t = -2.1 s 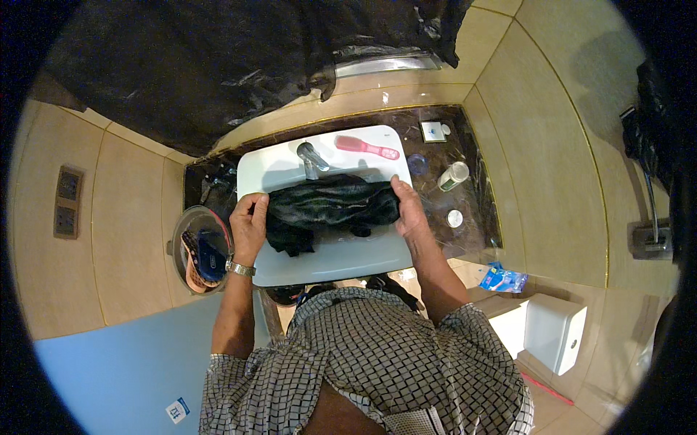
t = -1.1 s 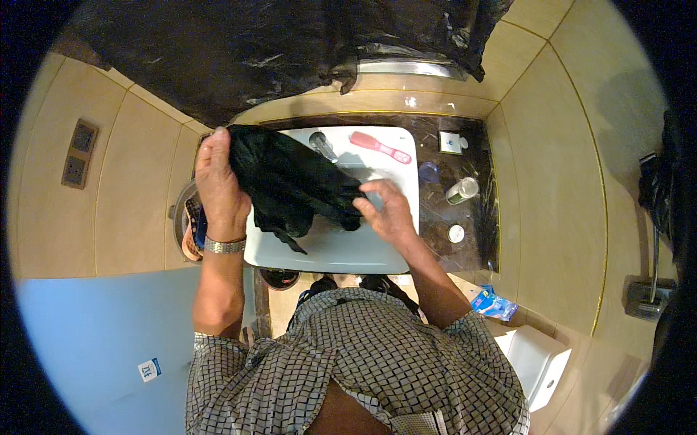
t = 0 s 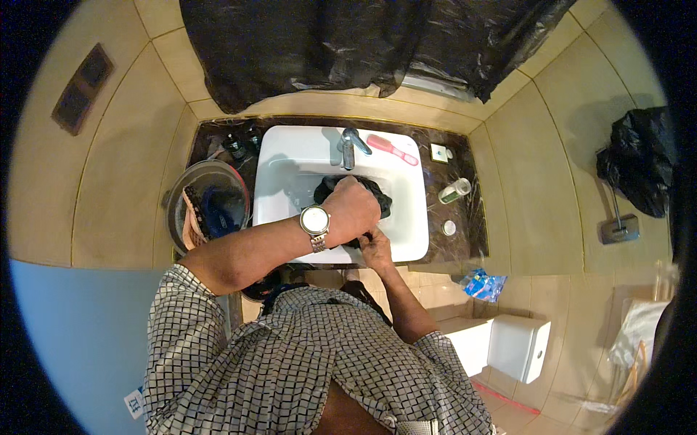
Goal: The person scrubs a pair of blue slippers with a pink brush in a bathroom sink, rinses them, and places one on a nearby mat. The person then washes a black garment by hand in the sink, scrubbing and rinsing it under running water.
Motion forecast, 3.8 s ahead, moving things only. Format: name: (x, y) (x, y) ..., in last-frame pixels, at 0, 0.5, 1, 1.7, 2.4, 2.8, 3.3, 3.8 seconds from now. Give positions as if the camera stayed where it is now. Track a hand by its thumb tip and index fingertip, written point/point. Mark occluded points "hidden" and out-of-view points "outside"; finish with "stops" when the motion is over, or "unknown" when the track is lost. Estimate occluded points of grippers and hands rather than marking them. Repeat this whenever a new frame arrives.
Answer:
left hand: (360, 217)/(355, 215) (356, 231)/(351, 230) (379, 235)/(372, 231) (371, 237)/(365, 235) (369, 233)/(362, 232) (368, 232)/(361, 231) (357, 225)/(353, 226) (362, 231)/(359, 229)
right hand: (360, 236)/(360, 227) (383, 233)/(390, 225) (354, 269)/(361, 217) (347, 271)/(344, 242) (333, 245)/(332, 230) (332, 251)/(329, 231) (372, 244)/(388, 216) (369, 245)/(385, 218)

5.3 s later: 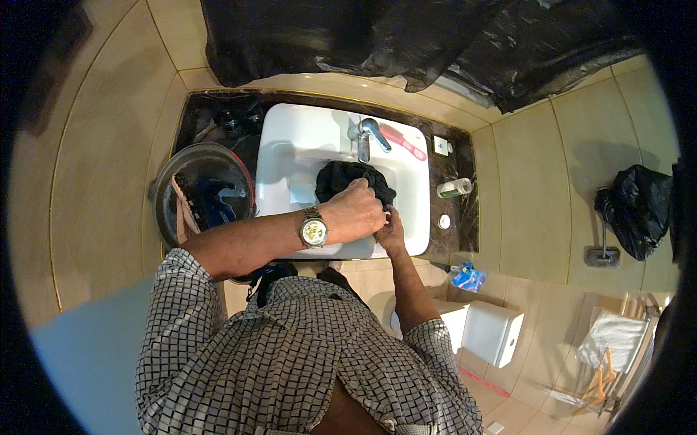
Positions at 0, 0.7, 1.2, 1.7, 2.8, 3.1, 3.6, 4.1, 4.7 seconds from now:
black wet garment: (353, 178) (337, 192) (342, 194) (327, 188) (341, 186) (337, 192) (313, 180) (335, 183) (344, 180)
left hand: (361, 218)/(356, 218) (322, 220)/(331, 202) (335, 205)/(323, 177) (318, 170)/(319, 165) (276, 173)/(265, 161) (287, 180)/(282, 170) (255, 138)/(249, 125) (266, 158)/(256, 144) (334, 197)/(326, 194)
right hand: (363, 221)/(380, 203) (349, 193)/(357, 188) (337, 193)/(343, 180) (337, 199)/(350, 184) (409, 181)/(405, 182) (375, 194)/(387, 186) (320, 184)/(320, 184) (391, 185)/(387, 184) (355, 191)/(354, 189)

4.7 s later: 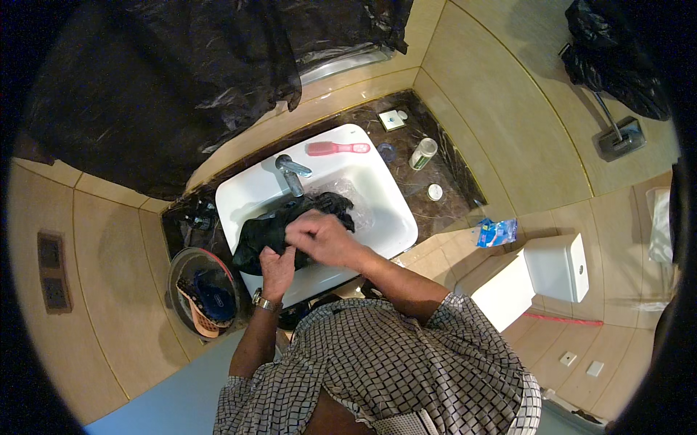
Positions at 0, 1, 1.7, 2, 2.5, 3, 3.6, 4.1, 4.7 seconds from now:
black wet garment: (283, 227) (293, 218) (279, 234) (293, 227) (299, 225) (288, 225) (310, 221) (304, 222) (304, 217)
left hand: (296, 239)/(292, 239) (221, 255)/(217, 241) (172, 256)/(164, 239) (237, 248)/(230, 251) (290, 255)/(275, 236) (293, 215)/(311, 219) (314, 224)/(318, 232) (311, 227)/(310, 234) (305, 220)/(311, 228)
right hand: (295, 232)/(297, 230) (371, 145)/(370, 153) (379, 173)/(366, 173) (371, 181)/(375, 179) (334, 224)/(342, 196) (308, 232)/(309, 218) (337, 208)/(348, 211) (341, 225)/(346, 209) (327, 224)/(332, 211)

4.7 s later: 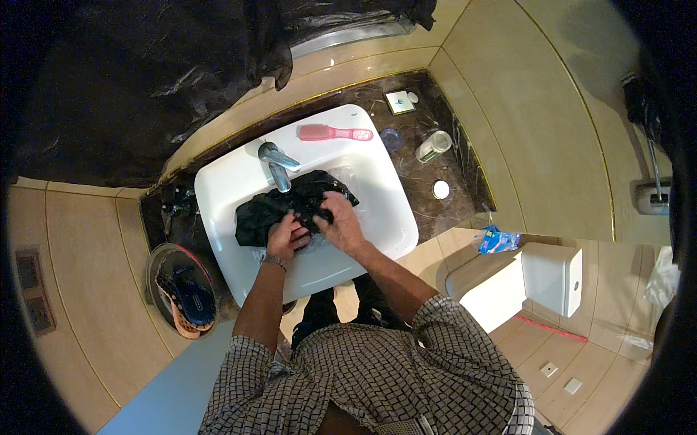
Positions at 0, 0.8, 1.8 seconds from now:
left hand: (294, 210)/(300, 218) (287, 221)/(294, 225) (278, 217)/(288, 234)
right hand: (318, 217)/(324, 204) (321, 200)/(334, 200) (310, 200)/(323, 193)

